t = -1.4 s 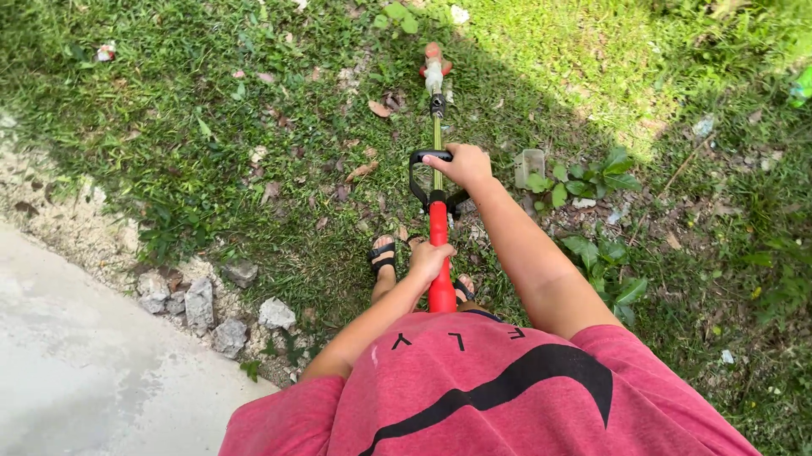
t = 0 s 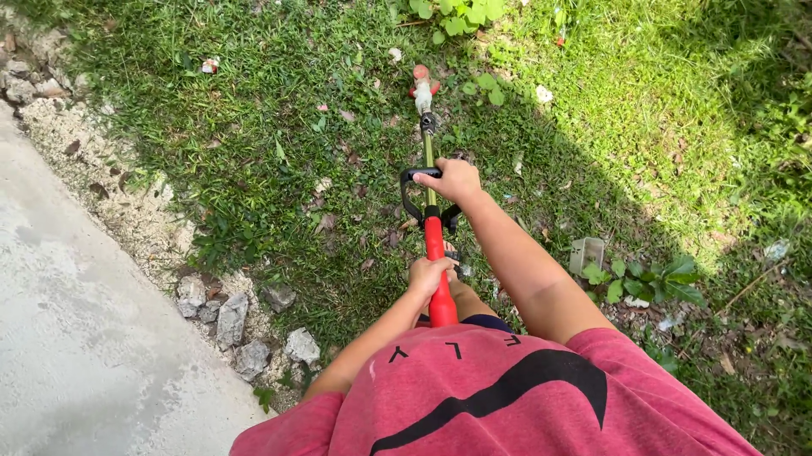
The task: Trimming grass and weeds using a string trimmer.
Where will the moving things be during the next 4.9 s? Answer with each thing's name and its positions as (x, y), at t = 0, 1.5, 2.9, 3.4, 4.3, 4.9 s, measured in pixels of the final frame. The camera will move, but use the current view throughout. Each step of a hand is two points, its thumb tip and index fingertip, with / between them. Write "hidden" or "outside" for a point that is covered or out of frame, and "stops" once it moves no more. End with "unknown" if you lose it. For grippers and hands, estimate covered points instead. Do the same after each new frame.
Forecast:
red and black string trimmer: (431, 200) (395, 111) (368, 116) (373, 107) (308, 83) (330, 50)
left hand: (451, 262)/(451, 263) (425, 172)/(424, 176) (400, 173)/(400, 178) (398, 166)/(398, 171) (340, 141)/(339, 144) (356, 109)/(356, 115)
right hand: (413, 179)/(440, 175) (371, 89)/(397, 87) (344, 97)/(371, 92) (351, 82)/(380, 84) (287, 60)/(317, 62) (308, 23)/(339, 28)

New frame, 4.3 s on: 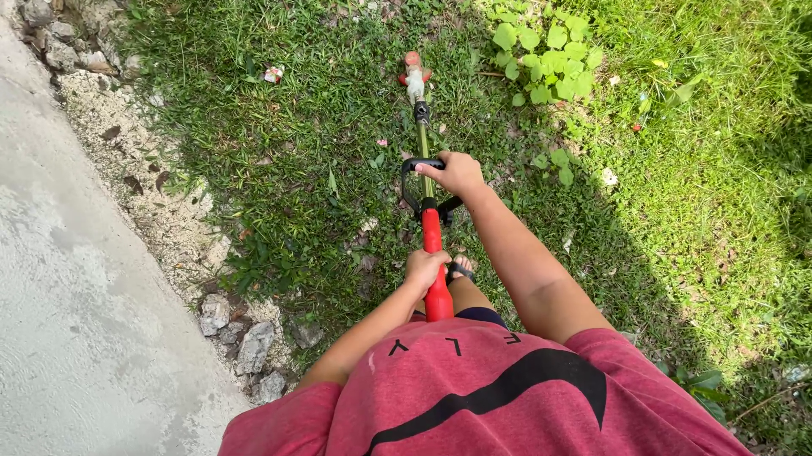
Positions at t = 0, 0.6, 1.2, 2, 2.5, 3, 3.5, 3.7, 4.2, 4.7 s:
red and black string trimmer: (428, 193) (457, 162) (461, 120) (414, 134) (418, 135) (439, 114) (390, 112) (374, 115) (387, 108) (406, 93)
left hand: (447, 257)/(444, 260) (469, 226)/(467, 230) (483, 184)/(479, 187) (453, 191)/(453, 195) (458, 190)/(457, 193) (468, 172)/(466, 177) (431, 166)/(431, 172) (420, 167)/(419, 171) (432, 161)/(432, 166) (439, 152)/(439, 157)
right hand: (416, 172)/(440, 170) (444, 135)/(469, 139) (448, 95)/(471, 98) (394, 116)/(415, 110) (400, 116)/(420, 108) (418, 93)/(442, 89) (367, 92)/(391, 87) (350, 99)/(372, 92) (366, 88)/(386, 81) (383, 71)/(408, 73)

